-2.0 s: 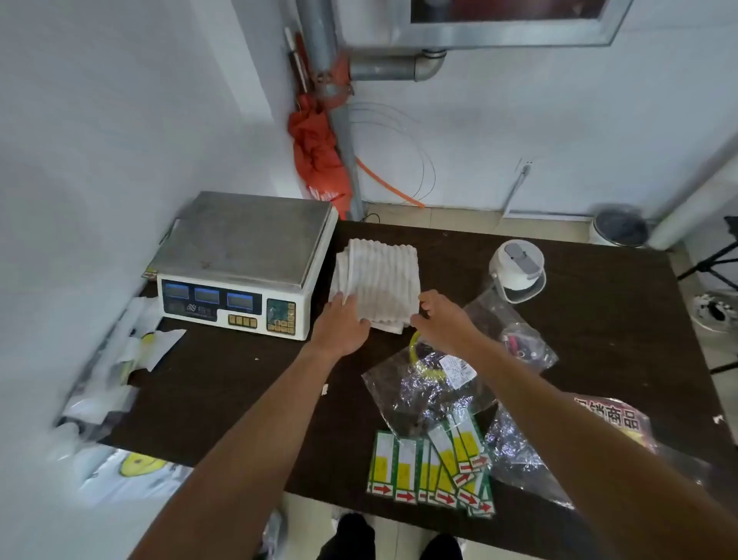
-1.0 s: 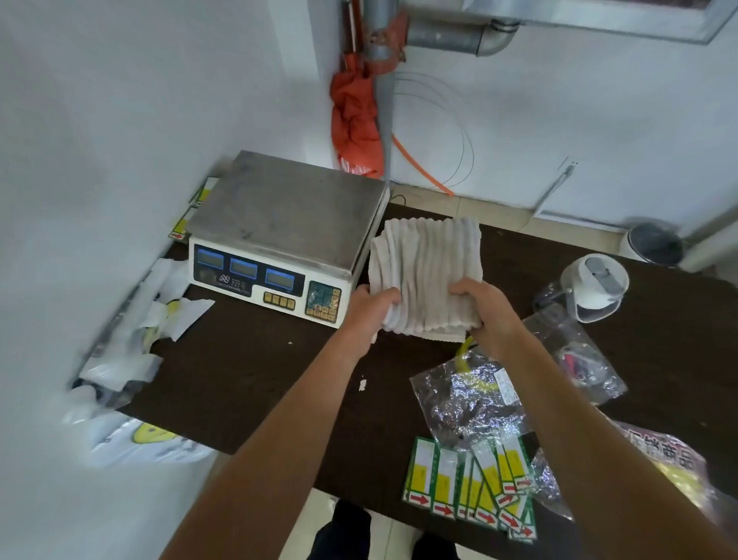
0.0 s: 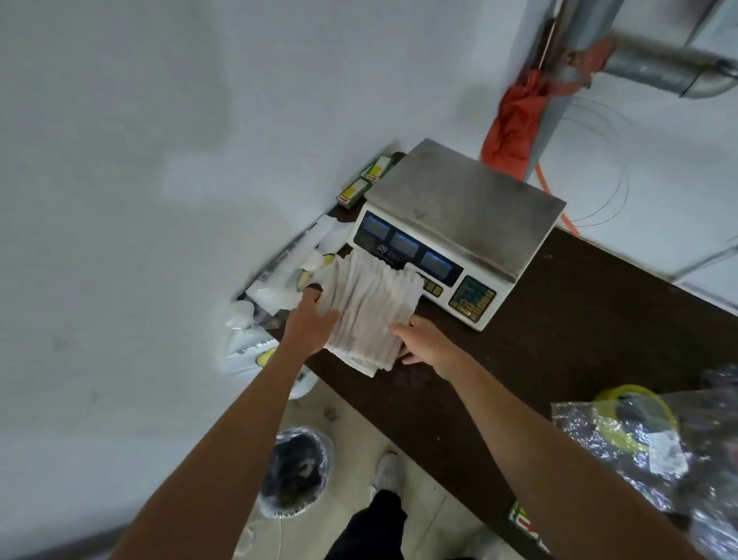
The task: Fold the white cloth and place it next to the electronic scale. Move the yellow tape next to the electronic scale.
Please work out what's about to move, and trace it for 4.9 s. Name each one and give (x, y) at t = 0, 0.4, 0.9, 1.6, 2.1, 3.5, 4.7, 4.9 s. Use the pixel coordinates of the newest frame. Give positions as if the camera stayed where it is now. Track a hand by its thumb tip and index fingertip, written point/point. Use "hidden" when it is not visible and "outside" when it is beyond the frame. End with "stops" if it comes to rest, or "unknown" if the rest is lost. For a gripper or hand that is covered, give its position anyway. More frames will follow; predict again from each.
yellow tape roll: (635, 419) (635, 419) (635, 419) (635, 419) (643, 421) (614, 412) (472, 353) (454, 346)
clear plastic bag with white label: (648, 450) (648, 450) (648, 450) (657, 445) (662, 450) (686, 497) (668, 483) (668, 483)
left hand: (337, 311)/(322, 297) (364, 290)/(360, 264) (523, 291)/(530, 271) (657, 407)/(649, 383) (627, 417)/(624, 411) (594, 418)/(601, 403) (463, 378)/(459, 350) (441, 368)/(439, 344)
right hand: (388, 327)/(393, 328) (416, 317)/(427, 321) (569, 324)/(581, 316) (703, 459)/(707, 463) (689, 479)/(690, 475) (643, 423)/(658, 421) (493, 359)/(495, 355) (475, 354)/(472, 353)

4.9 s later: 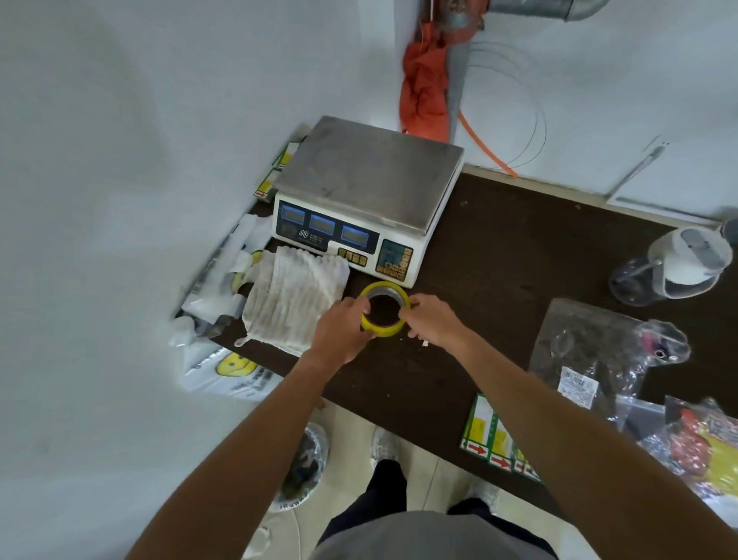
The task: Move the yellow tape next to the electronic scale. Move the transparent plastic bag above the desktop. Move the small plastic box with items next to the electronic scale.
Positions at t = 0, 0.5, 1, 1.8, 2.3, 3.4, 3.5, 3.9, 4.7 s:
clear plastic bag with white label: (582, 372) (582, 372) (582, 372) (537, 334) (515, 285) (537, 274) (535, 272) (528, 272) (528, 272)
small clear plastic box with items: (662, 344) (662, 344) (662, 344) (662, 344) (662, 344) (662, 344) (662, 344) (662, 345) (644, 344)
left hand: (374, 332)/(368, 310) (383, 329)/(376, 298) (528, 373)/(520, 357) (505, 331)/(509, 323) (491, 287)/(499, 286) (578, 338)/(582, 332) (594, 341)/(596, 333) (649, 353)/(643, 341) (659, 371)/(637, 343)
right hand: (399, 311)/(399, 310) (411, 320)/(427, 301) (574, 354)/(576, 350) (612, 386)/(604, 383) (577, 363)/(567, 361) (653, 339)/(643, 352) (666, 348)/(655, 353) (700, 362)/(709, 359) (689, 367)/(678, 351)

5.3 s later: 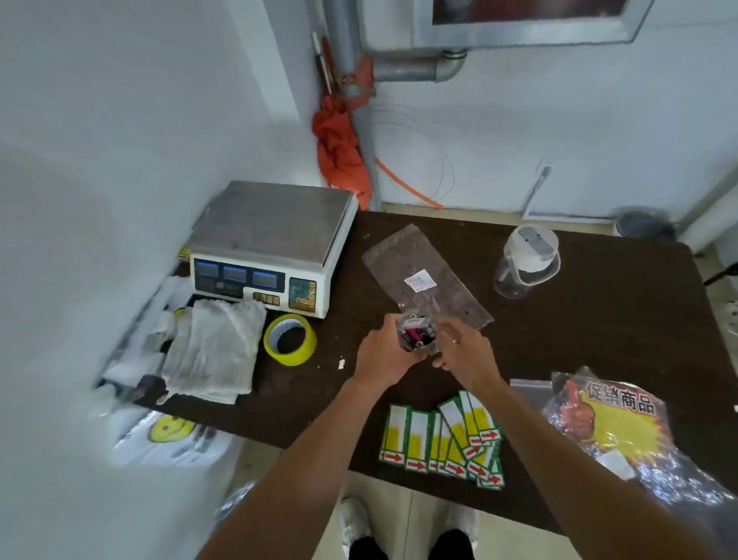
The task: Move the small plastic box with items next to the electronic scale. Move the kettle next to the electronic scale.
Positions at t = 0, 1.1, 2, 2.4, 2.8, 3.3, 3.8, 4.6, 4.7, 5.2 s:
small clear plastic box with items: (416, 331) (270, 380) stops
clear kettle with white lid: (527, 261) (527, 261) (527, 261) (527, 261) (527, 261) (526, 258) (514, 265) (429, 286) (408, 293) (335, 314)
left hand: (429, 350)/(403, 321) (275, 397)/(263, 377) (337, 352)/(332, 340) (419, 334)/(418, 329) (494, 295)/(491, 284) (516, 290)/(511, 272) (468, 275)/(465, 269) (442, 322)/(418, 273) (422, 330)/(394, 276) (344, 341)/(318, 297)
right hand: (441, 332)/(433, 323) (267, 388)/(276, 373) (363, 353)/(376, 339) (458, 330)/(468, 322) (532, 296)/(540, 278) (538, 245)/(561, 206) (505, 274)/(517, 229) (418, 305)/(428, 249) (393, 314)/(398, 260) (318, 334)/(318, 283)

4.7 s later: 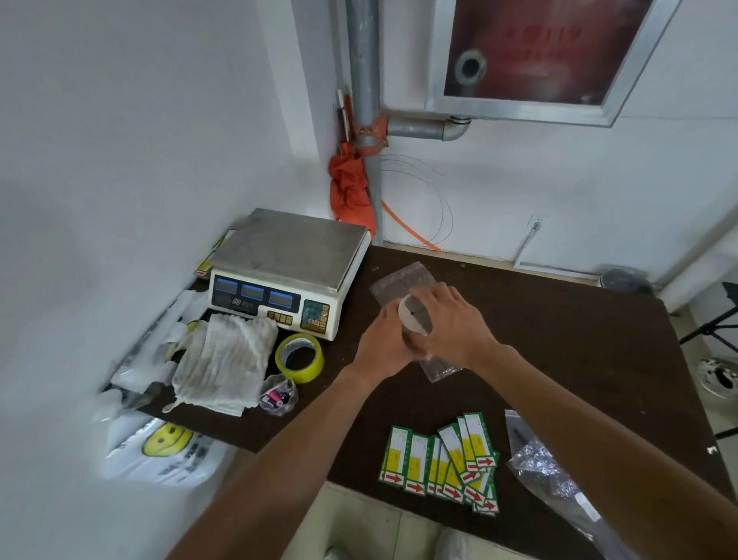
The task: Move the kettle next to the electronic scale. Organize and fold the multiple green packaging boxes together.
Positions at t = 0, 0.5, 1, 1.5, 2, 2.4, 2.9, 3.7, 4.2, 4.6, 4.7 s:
clear kettle with white lid: (416, 321) (347, 335) (338, 326) (341, 328) stops
left hand: (430, 354)/(407, 303) (358, 359)/(336, 317) (341, 344)/(324, 315) (342, 347)/(322, 318) (335, 341)/(320, 340) (369, 366)/(359, 379) (402, 433)/(383, 422) (408, 464)/(394, 426) (407, 462)/(396, 423) (401, 487)/(401, 425) (401, 488)/(400, 425)
right hand: (406, 336)/(413, 289) (335, 350)/(339, 304) (326, 336)/(331, 293) (330, 339)/(335, 298) (354, 343)/(357, 304) (383, 357)/(387, 317) (455, 428)/(460, 396) (455, 438)/(461, 402) (423, 479)/(426, 436) (417, 474)/(427, 427) (415, 473)/(428, 427)

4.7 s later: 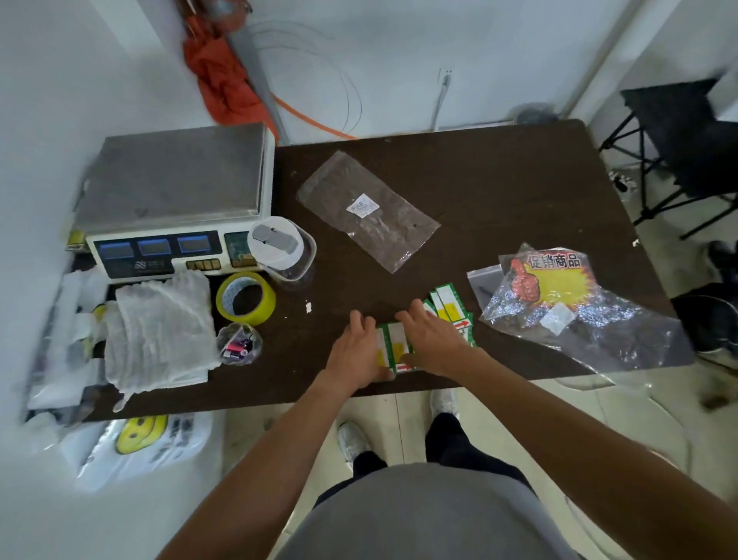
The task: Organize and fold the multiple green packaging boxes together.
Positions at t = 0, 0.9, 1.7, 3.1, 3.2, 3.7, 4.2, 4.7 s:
left hand: (393, 377)/(373, 325) (386, 362)/(353, 337) (386, 360)/(364, 341) (386, 361)/(364, 346) (386, 359)/(365, 345) (399, 356)/(373, 343) (398, 351)/(381, 348) (397, 343)/(380, 347)
right hand: (401, 360)/(401, 316) (429, 322)/(439, 299) (439, 325)/(449, 310) (462, 335)/(464, 334) (463, 342)/(466, 341) (456, 355)/(481, 343) (427, 353)/(450, 339) (418, 348)/(419, 338)

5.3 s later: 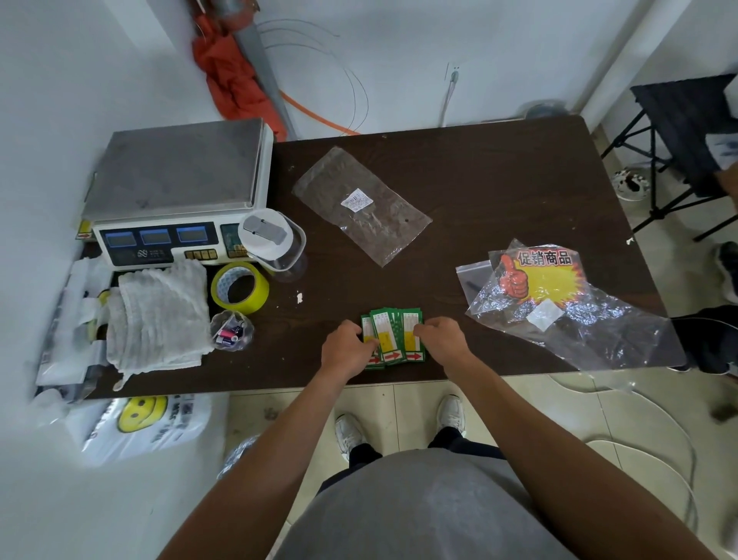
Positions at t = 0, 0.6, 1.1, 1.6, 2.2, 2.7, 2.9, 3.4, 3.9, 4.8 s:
bunch of green and yellow cards: (392, 336) (393, 335) (384, 335) (383, 336) (381, 337) (390, 334) (392, 332) (401, 325) (377, 338) (375, 330)
left hand: (376, 338)/(362, 335) (382, 337)/(361, 335) (377, 323)/(362, 333) (380, 336)/(360, 332) (373, 342)/(360, 336) (373, 345)/(359, 336) (372, 344)/(358, 334) (373, 346)/(359, 335) (362, 339)/(362, 340) (360, 334)/(369, 337)
right hand: (418, 329)/(419, 337) (421, 328)/(414, 326) (397, 329)/(402, 319) (391, 333)/(410, 320) (391, 335)/(403, 324) (405, 330)/(413, 319) (410, 325)/(419, 315) (419, 315)/(428, 305) (384, 333)/(397, 322) (368, 334)/(380, 322)

